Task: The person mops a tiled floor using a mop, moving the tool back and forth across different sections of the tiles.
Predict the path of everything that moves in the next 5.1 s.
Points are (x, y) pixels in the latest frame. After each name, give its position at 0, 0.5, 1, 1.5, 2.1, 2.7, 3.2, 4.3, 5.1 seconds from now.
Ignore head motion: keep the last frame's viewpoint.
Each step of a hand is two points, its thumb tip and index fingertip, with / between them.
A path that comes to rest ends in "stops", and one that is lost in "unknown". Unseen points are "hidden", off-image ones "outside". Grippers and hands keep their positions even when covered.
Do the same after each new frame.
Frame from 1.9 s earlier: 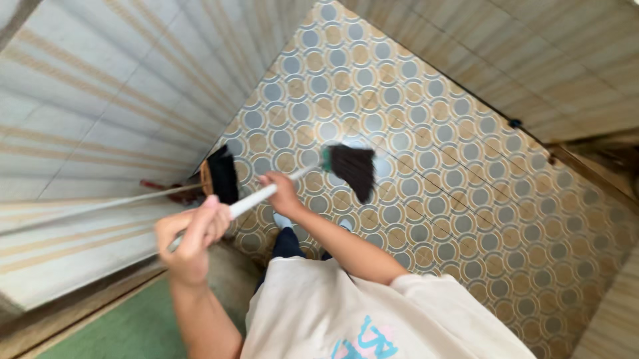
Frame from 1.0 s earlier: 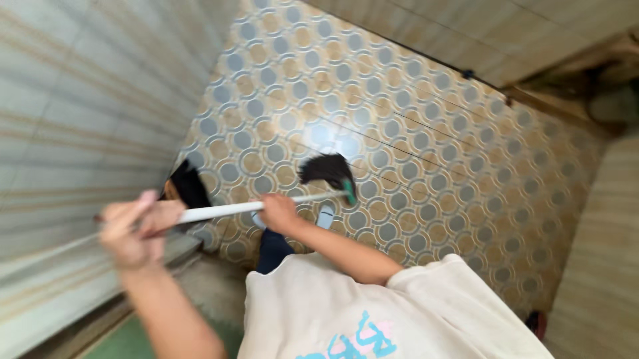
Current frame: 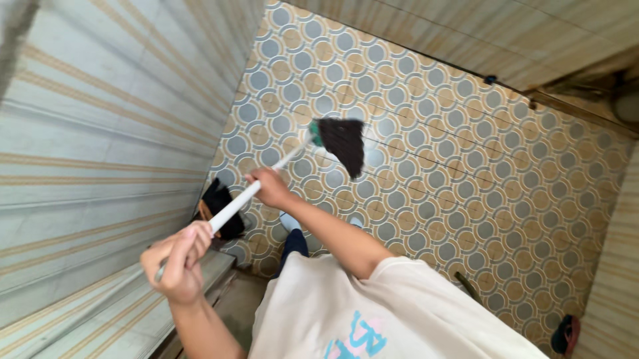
white-handled mop with dark strings: (286, 161) (278, 169) (395, 153) (308, 139) (237, 152) (403, 133) (408, 127) (246, 109) (435, 241)
left hand: (185, 233)/(188, 266) (120, 255)/(137, 288) (334, 171)/(329, 191) (222, 178)/(230, 207) (81, 280)/(119, 304) (331, 138)/(338, 147) (354, 127)/(344, 146) (46, 144)/(79, 195) (410, 207)/(383, 216)
right hand: (246, 179)/(254, 185) (232, 203)/(241, 202) (357, 166)/(361, 167) (277, 151)/(279, 152) (205, 201)/(204, 195) (365, 145)/(369, 140) (375, 125)/(375, 131) (209, 141)/(209, 135) (396, 224)/(398, 223)

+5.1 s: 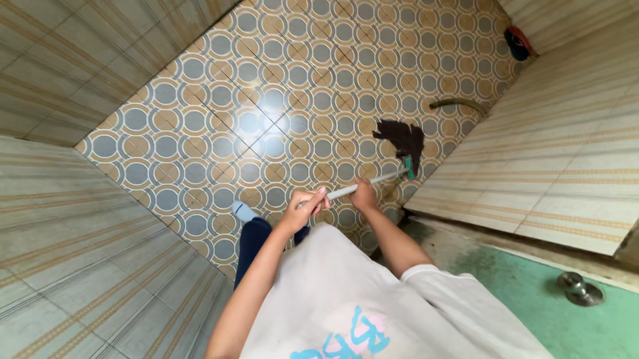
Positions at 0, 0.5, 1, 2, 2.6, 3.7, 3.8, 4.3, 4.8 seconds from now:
white-handled mop with dark strings: (377, 179) (250, 159) (125, 164) (296, 219) (165, 147) (354, 210) (347, 199) (198, 105) (161, 122)
left hand: (320, 191)/(312, 216) (131, 205)/(139, 240) outside (208, 217)/(193, 247) (13, 248)/(51, 281) (304, 196)/(285, 213) (293, 188)/(274, 206) (129, 171)/(135, 198) outside/(17, 245)
right hand: (350, 188)/(351, 185) (230, 168)/(230, 171) (104, 193)/(106, 190) (259, 213)/(263, 216) (129, 181)/(141, 182) (327, 198)/(329, 204) (320, 190)/(321, 194) (187, 130)/(197, 136) (134, 159)/(142, 157)

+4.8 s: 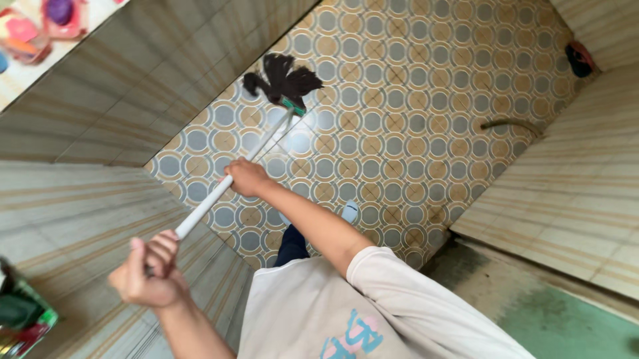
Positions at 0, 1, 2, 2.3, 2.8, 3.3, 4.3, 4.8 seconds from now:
white-handled mop with dark strings: (256, 152) (445, 210) (232, 138) (281, 143) (451, 188) (431, 158) (282, 142) (445, 159)
left hand: (132, 245)/(157, 278) (401, 209)/(384, 223) (150, 232)/(171, 257) (170, 214)/(184, 244) (406, 193)/(400, 204) (386, 164)/(376, 184) (160, 232)/(178, 259) (382, 154)/(389, 156)
right hand: (223, 181)/(229, 179) (408, 199)/(411, 206) (219, 171)/(227, 169) (259, 170)/(257, 164) (413, 185)/(409, 183) (397, 156)/(395, 158) (257, 178)/(255, 173) (405, 166)/(408, 161)

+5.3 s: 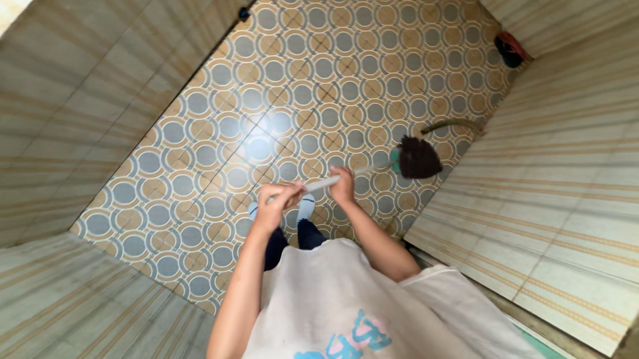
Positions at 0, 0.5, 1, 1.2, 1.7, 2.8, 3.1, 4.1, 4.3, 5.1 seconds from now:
white-handled mop with dark strings: (358, 173) (204, 168) (185, 205) (228, 181) (388, 130) (228, 218) (245, 204) (342, 142) (295, 171) (272, 193)
left hand: (296, 184)/(290, 205) (94, 290)/(120, 317) outside (72, 311)/(102, 335) (343, 158)/(351, 162) (54, 349)/outside (83, 310)/(115, 326) (251, 173)/(261, 196) (170, 227)/(192, 254) (147, 280)/(169, 305)
right hand: (332, 178)/(330, 169) (192, 196)/(189, 194) (170, 246)/(168, 240) (206, 218)/(205, 208) (363, 152)/(365, 139) (187, 269)/(190, 267) (205, 251)/(203, 249) (306, 161)/(305, 160) (260, 199)/(255, 195) (248, 234)/(248, 232)

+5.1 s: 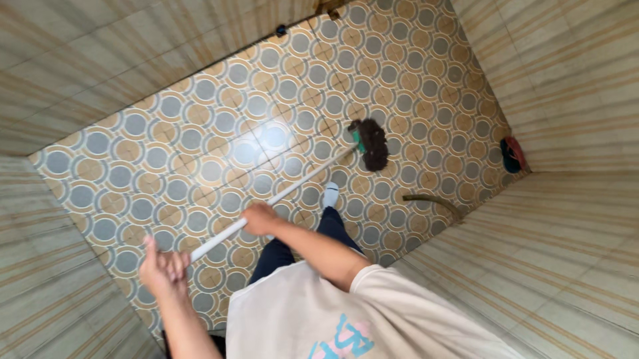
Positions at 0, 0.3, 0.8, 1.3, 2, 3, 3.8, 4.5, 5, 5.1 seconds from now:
white-handled mop with dark strings: (285, 192) (360, 152) (381, 146) (257, 197) (248, 200) (314, 142) (254, 199) (370, 90) (301, 141) (274, 163)
left hand: (145, 241)/(159, 272) (290, 169)/(306, 185) (312, 155)/(316, 183) (90, 275)/(123, 309) (107, 284)/(129, 309) (219, 173)/(225, 197) (127, 288)/(140, 322) (334, 120)/(342, 143) (197, 195)/(208, 221) (148, 238)/(165, 268)
right hand: (245, 226)/(245, 224) (327, 173)/(328, 171) (339, 162)/(342, 160) (213, 233)/(208, 232) (216, 243)/(221, 240) (282, 171)/(280, 169) (222, 247)/(218, 247) (349, 117)/(354, 115) (270, 179)/(265, 172) (246, 207)/(238, 206)

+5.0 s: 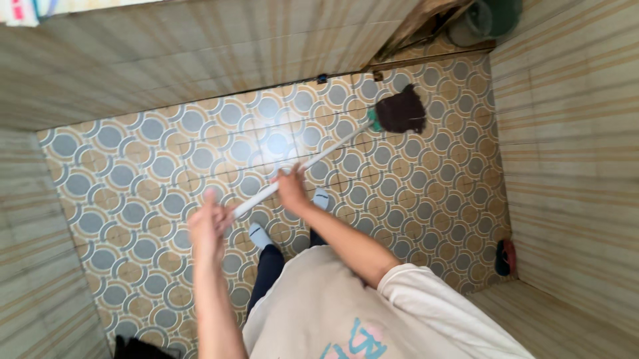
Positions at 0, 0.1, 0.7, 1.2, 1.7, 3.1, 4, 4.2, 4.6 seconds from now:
white-handled mop with dark strings: (318, 157) (289, 175) (255, 198) (384, 136) (345, 167) (411, 206) (164, 316) (120, 357) (168, 330)
left hand: (208, 195)/(214, 222) (154, 232)/(164, 265) (112, 279)/(124, 316) (331, 160)/(338, 182) (251, 201)/(258, 224) (352, 208)/(345, 234) outside outside outside
right hand: (279, 185)/(275, 177) (251, 209)/(243, 207) (225, 237)/(217, 236) (353, 156)/(356, 157) (303, 190)/(306, 191) (372, 210)/(373, 206) (134, 338)/(149, 328) outside (161, 348)/(158, 346)

